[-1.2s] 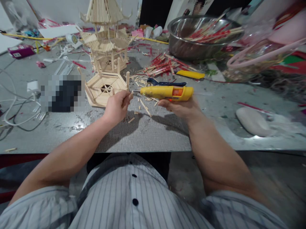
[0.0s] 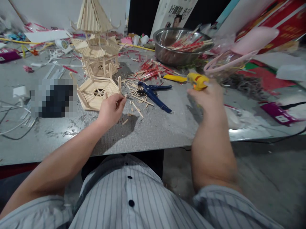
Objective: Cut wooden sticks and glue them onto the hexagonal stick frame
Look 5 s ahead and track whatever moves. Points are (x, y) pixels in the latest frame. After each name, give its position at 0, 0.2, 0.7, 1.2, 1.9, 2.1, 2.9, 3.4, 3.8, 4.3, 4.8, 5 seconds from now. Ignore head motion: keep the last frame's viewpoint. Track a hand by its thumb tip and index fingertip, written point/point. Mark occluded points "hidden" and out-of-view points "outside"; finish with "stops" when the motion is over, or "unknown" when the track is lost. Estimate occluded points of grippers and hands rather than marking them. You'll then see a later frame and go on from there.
yellow hot glue gun: hidden (191, 90) (181, 99) stops
left hand: (123, 100)/(123, 105) (124, 101)/(123, 105) (125, 102)/(125, 106) (125, 102)/(125, 107) (125, 101)/(124, 107) (124, 102)/(124, 107) (125, 103)/(124, 108) (124, 103)/(124, 108) (125, 104)/(124, 108) (129, 103)/(127, 108) stops

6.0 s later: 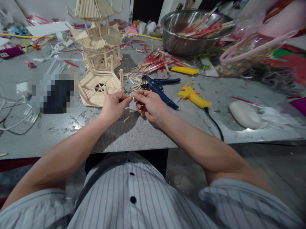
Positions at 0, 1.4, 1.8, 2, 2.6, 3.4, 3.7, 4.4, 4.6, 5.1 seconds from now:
left hand: (131, 98)/(128, 105) (130, 100)/(127, 106) (128, 99)/(127, 104) (129, 100)/(127, 105) (126, 107)/(126, 109) (121, 110)/(124, 111) (120, 106)/(123, 106) (121, 102)/(124, 101) (122, 102)/(124, 102) (123, 104)/(125, 104)
right hand: (130, 93)/(134, 97) (129, 94)/(134, 97) (133, 91)/(136, 95) (131, 94)/(136, 96) (137, 94)/(139, 96) (143, 95)/(143, 98) (149, 90)/(145, 90) (151, 92)/(147, 91) (149, 93)/(147, 94) (148, 90)/(144, 91)

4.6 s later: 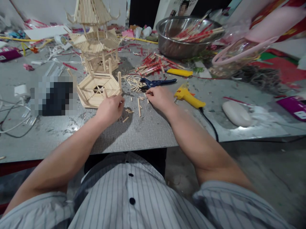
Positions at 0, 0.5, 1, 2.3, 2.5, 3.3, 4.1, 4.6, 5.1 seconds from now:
left hand: (121, 104)/(123, 103) (122, 105)/(124, 105) (121, 106)/(124, 106) (123, 106)/(125, 107) (123, 105)/(126, 106) (121, 110)/(127, 103) (125, 113)/(126, 111) stops
right hand: (147, 95)/(145, 96) (146, 92)/(142, 93) (137, 79)/(134, 79) (133, 79)/(130, 79) (132, 79)/(128, 78) (141, 95)/(135, 95) (134, 111)/(133, 111) (136, 111)/(136, 113) (137, 111)/(137, 112)

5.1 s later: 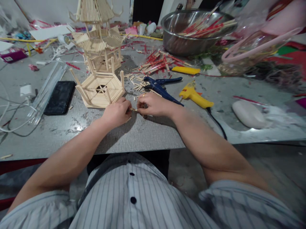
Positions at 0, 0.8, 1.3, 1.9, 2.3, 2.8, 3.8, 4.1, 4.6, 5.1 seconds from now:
left hand: (129, 111)/(129, 110) (130, 110)/(136, 101) (126, 107)/(132, 103) (124, 107)/(129, 99) (129, 107)/(131, 105) (124, 108)/(127, 105) (126, 104)/(129, 102) (126, 104)/(129, 102) (130, 99)/(132, 96) (130, 97)/(128, 101)
right hand: (140, 111)/(140, 112) (137, 108)/(139, 108) (139, 107)/(140, 107) (139, 103)/(140, 104) (134, 106)/(134, 106) (146, 96)/(143, 96) (149, 95)/(149, 96) (150, 94)/(149, 96) (132, 98)/(137, 100) (130, 103)/(133, 104)

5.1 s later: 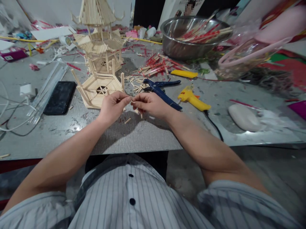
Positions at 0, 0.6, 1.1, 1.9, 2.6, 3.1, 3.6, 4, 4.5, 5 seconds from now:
dark blue cutting pliers: (156, 88) (156, 88) (156, 88) (156, 88) (156, 88) (157, 87) (161, 74) (170, 47) (169, 55) (160, 67)
thin wooden stick piece: hidden hidden hidden hidden (134, 100) (131, 97) (130, 95) (131, 96) (140, 105) (133, 98)
left hand: (130, 99)/(128, 102) (131, 105)/(130, 110) (140, 116)/(137, 119) (140, 120)/(139, 123) (132, 104)/(131, 107) (129, 101)/(127, 105) (128, 99)/(127, 103) (131, 98)/(129, 100) (138, 107)/(134, 112) (132, 102)/(132, 108)
right hand: (130, 104)/(133, 105) (149, 95)/(147, 96) (138, 85)/(137, 84) (137, 80)/(133, 78) (136, 99)/(136, 96) (164, 97)/(165, 97) unknown

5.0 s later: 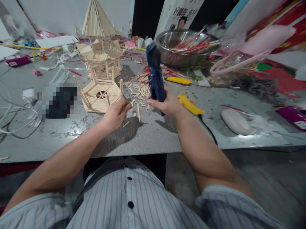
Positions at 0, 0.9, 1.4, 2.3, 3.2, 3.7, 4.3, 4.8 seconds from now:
dark blue cutting pliers: (155, 75) (135, 97) (135, 97) (135, 97) (132, 100) stops
thin wooden stick piece: (132, 102) (125, 96) (125, 96) (125, 96) stops
left hand: (131, 107)/(130, 112) (127, 93)/(122, 106) (125, 93)/(122, 105) (125, 92)/(122, 104) (125, 93)/(124, 104) (122, 99)/(122, 105) (123, 99)/(121, 103) (120, 98)/(122, 103)
right hand: (143, 103)/(144, 93) (144, 113)/(136, 101) (144, 113)/(137, 106) (145, 114)/(137, 107) (142, 115)/(139, 110) (142, 114)/(138, 106) stops

